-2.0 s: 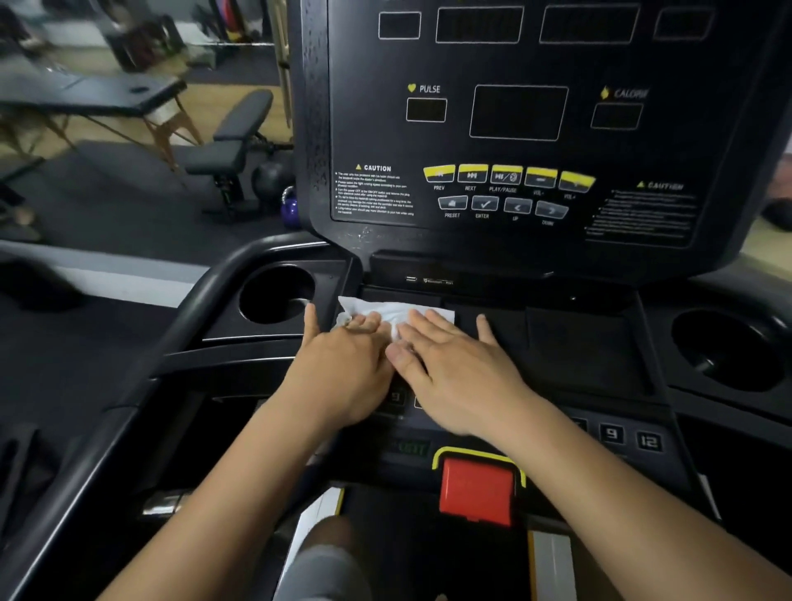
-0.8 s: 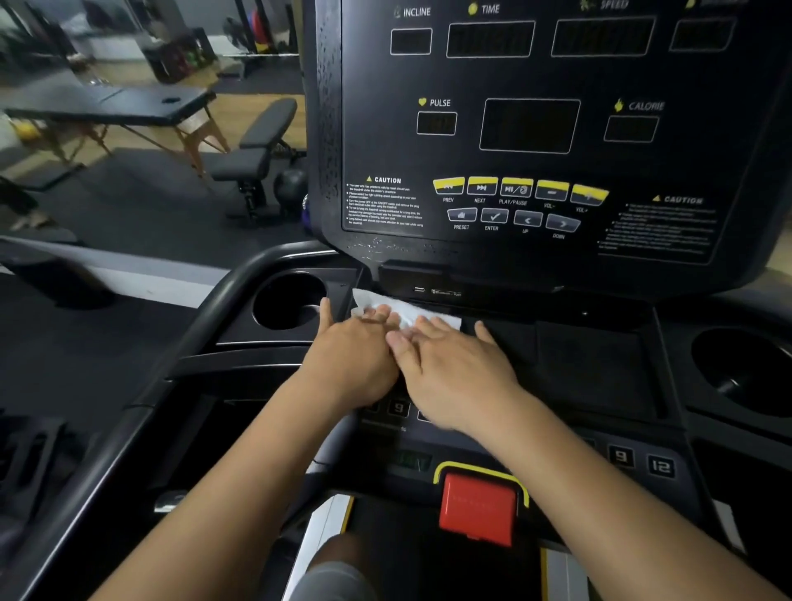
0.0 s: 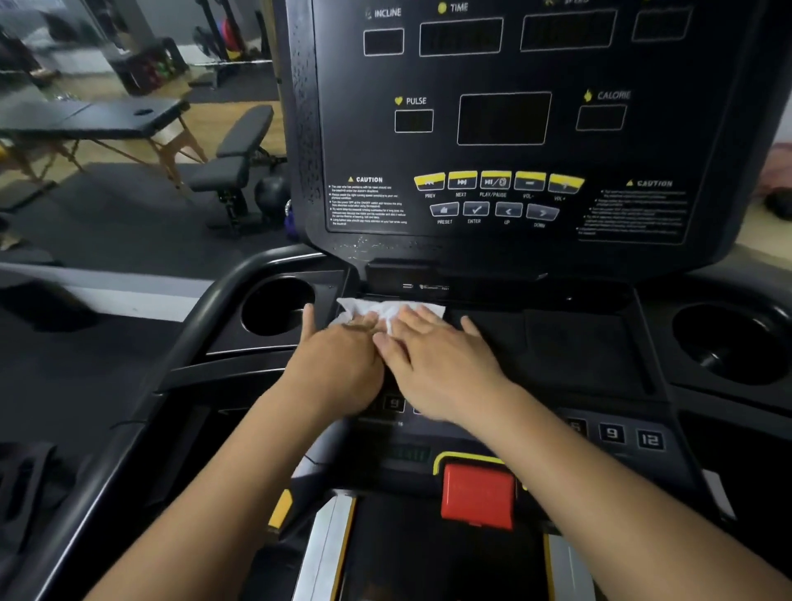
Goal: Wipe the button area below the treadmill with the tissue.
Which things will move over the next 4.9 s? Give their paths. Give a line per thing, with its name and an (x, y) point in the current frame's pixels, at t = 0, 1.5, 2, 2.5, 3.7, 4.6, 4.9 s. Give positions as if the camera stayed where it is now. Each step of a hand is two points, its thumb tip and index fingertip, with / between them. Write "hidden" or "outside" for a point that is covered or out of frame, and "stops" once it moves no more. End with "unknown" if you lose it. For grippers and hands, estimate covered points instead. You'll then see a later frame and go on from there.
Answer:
white tissue: (390, 313) (572, 366) (576, 366) (577, 353) (593, 360) (637, 383) (624, 390)
left hand: (379, 345)/(390, 320) (594, 410)/(568, 370) (602, 402)/(562, 387) (607, 389)/(573, 370) (628, 401)/(592, 386) (670, 444)/(631, 429) (586, 443)/(580, 420)
right hand: (375, 337)/(387, 320) (598, 387)/(568, 366) (607, 383)/(569, 366) (606, 363)/(572, 349) (651, 385)/(590, 359) (684, 481)/(655, 413) (630, 432)/(615, 383)

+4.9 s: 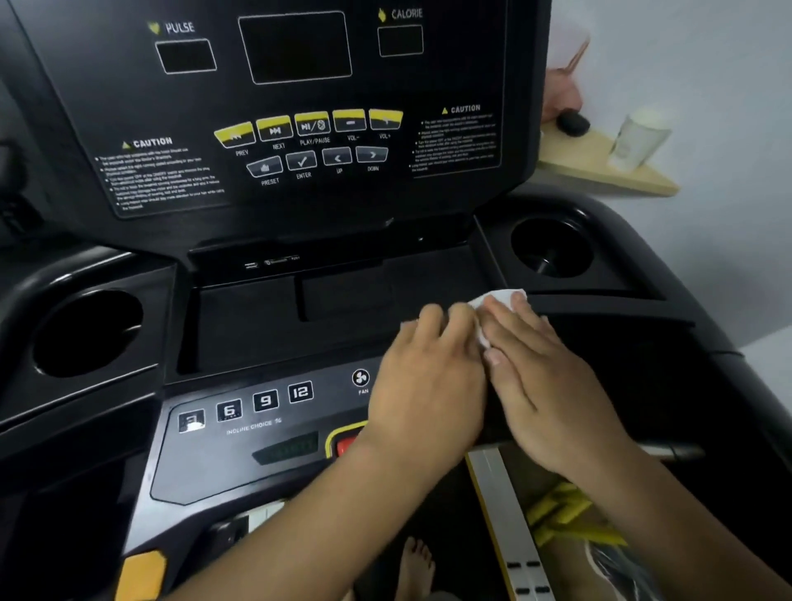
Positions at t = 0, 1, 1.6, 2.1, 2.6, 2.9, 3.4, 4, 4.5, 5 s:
white tissue: (480, 312) (479, 362) (469, 353) (464, 326) (471, 343) (472, 341) (403, 339) (311, 399) (212, 401) (220, 394)
left hand: (459, 372)/(452, 352) (499, 420)/(464, 363) (502, 432)/(466, 370) (478, 362)/(430, 316) (489, 403)/(448, 343) (492, 401)/(449, 336) (423, 402)/(387, 337) (313, 445)/(278, 375) (214, 449)/(195, 386) (216, 414)/(215, 353)
right hand: (490, 349)/(473, 308) (503, 408)/(491, 359) (487, 393)/(473, 348) (485, 360)/(475, 320) (491, 391)/(484, 338) (492, 387)/(488, 334) (412, 386)/(413, 335) (316, 458)/(336, 388) (189, 468)/(228, 379) (193, 475)/(234, 385)

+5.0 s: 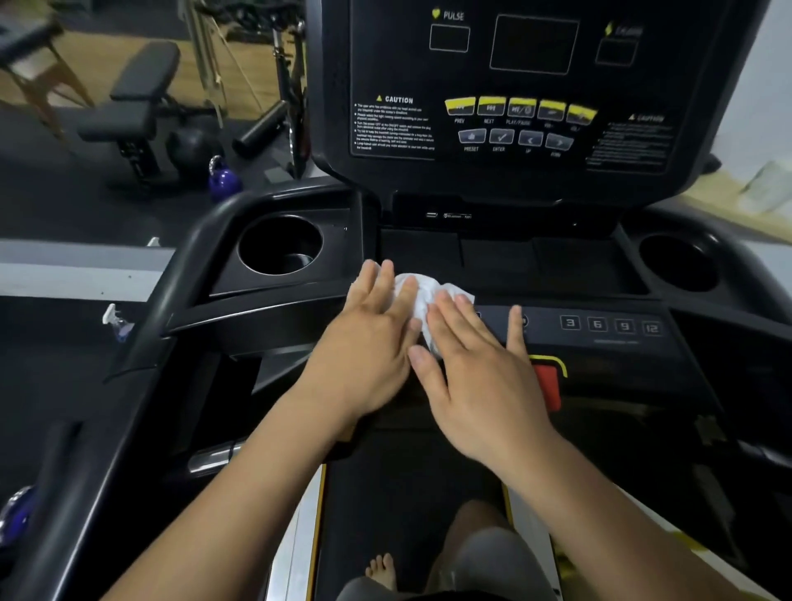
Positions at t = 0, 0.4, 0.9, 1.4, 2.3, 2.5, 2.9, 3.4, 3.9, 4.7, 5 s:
white tissue: (421, 300) (417, 316) (383, 343) (397, 359) (402, 330) (424, 378) (543, 323) (394, 334) (427, 334) (632, 378) (650, 327)
left hand: (412, 315)/(408, 272) (406, 346)/(401, 300) (382, 383)/(378, 329) (399, 401)/(395, 345) (404, 385)/(400, 330) (435, 451)/(402, 377) (549, 399)/(527, 305) (405, 426)/(381, 351) (433, 409)/(415, 327) (619, 465)/(630, 365) (624, 401)/(645, 316)
right hand: (414, 346)/(428, 297) (421, 351)/(438, 308) (393, 389)/(391, 339) (425, 394)/(420, 348) (416, 373)/(414, 329) (456, 431)/(440, 376) (572, 369)/(563, 330) (413, 393)/(398, 340) (455, 386)/(433, 338) (653, 430)/(640, 380) (664, 378)/(652, 330)

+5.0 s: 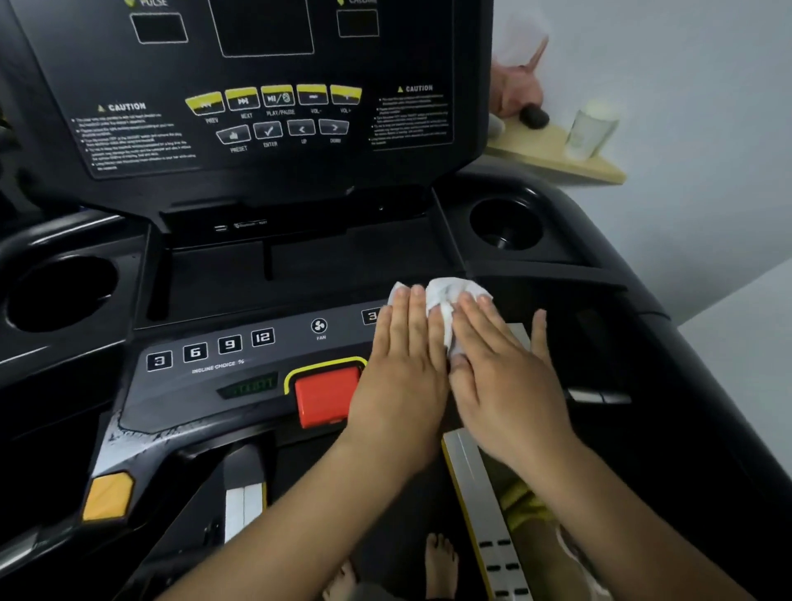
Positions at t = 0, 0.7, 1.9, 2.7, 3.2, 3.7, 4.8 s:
white tissue: (445, 304) (486, 361) (494, 295) (421, 350) (308, 352) (92, 380) (389, 300)
left hand: (439, 382)/(429, 296) (467, 431)/(469, 345) (503, 386)/(499, 276) (425, 426)/(401, 337) (329, 466)/(278, 364) (187, 494)/(159, 411) (403, 391)/(364, 289)
right hand: (461, 353)/(455, 304) (502, 414)/(498, 358) (498, 329)/(473, 305) (437, 437)/(426, 361) (320, 391)/(320, 326) (80, 429)/(94, 376) (399, 341)/(404, 298)

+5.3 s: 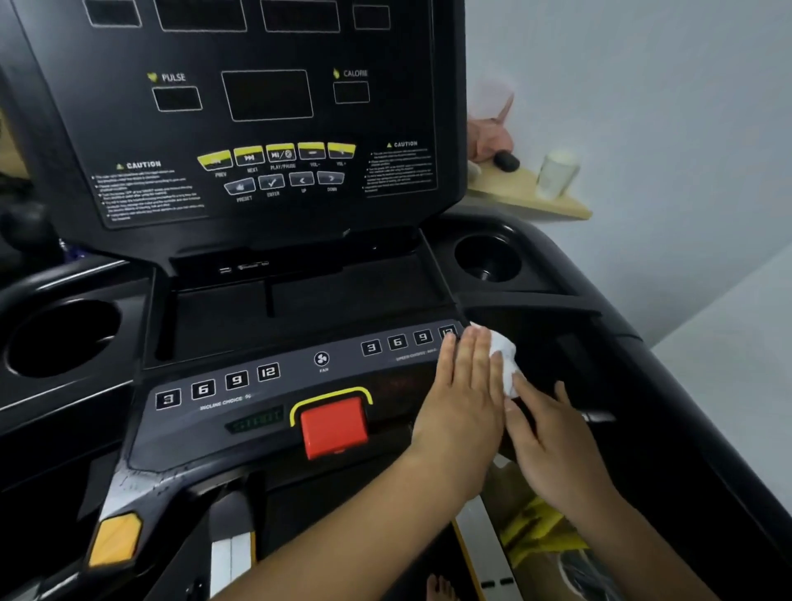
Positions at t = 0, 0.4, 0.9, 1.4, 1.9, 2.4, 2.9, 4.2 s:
white tissue: (501, 357) (428, 355) (144, 386) (140, 397) (351, 343) (424, 361) (123, 397) (280, 370)
left hand: (483, 431)/(492, 336) (432, 430)/(422, 341) (169, 462)/(162, 403) (165, 476)/(120, 394) (392, 426)/(334, 335) (432, 447)/(416, 354) (168, 481)/(168, 415) (298, 436)/(265, 375)
right hand: (505, 396)/(490, 371) (437, 404)/(433, 356) (141, 444)/(145, 384) (147, 453)/(166, 396) (369, 374)/(375, 339) (426, 403)/(434, 363) (105, 456)/(130, 395) (278, 419)/(296, 363)

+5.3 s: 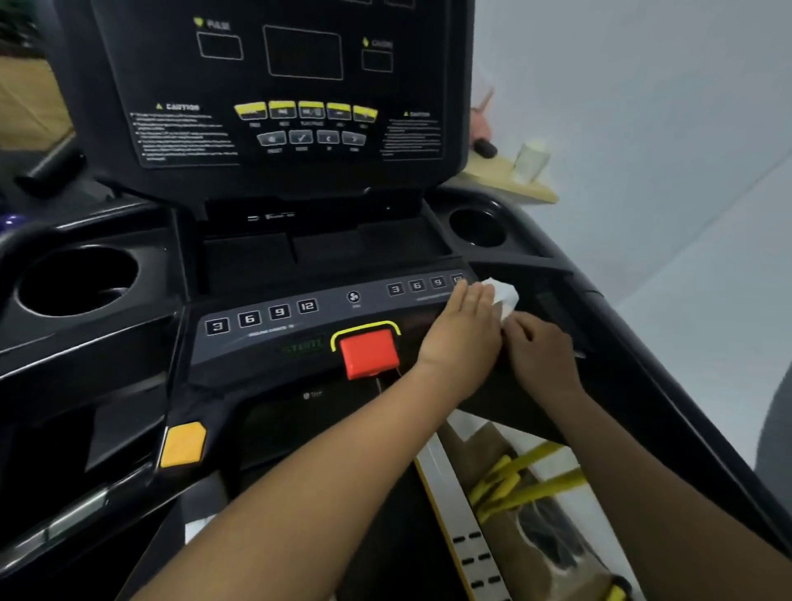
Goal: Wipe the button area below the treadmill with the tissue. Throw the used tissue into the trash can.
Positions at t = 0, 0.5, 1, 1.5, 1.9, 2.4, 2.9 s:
white tissue: (501, 297) (555, 437) outside outside outside outside outside
left hand: (487, 339)/(500, 289) (538, 440)/(556, 434) outside outside outside outside outside
right hand: (510, 322)/(502, 343) (551, 459)/(550, 421) outside outside outside outside outside

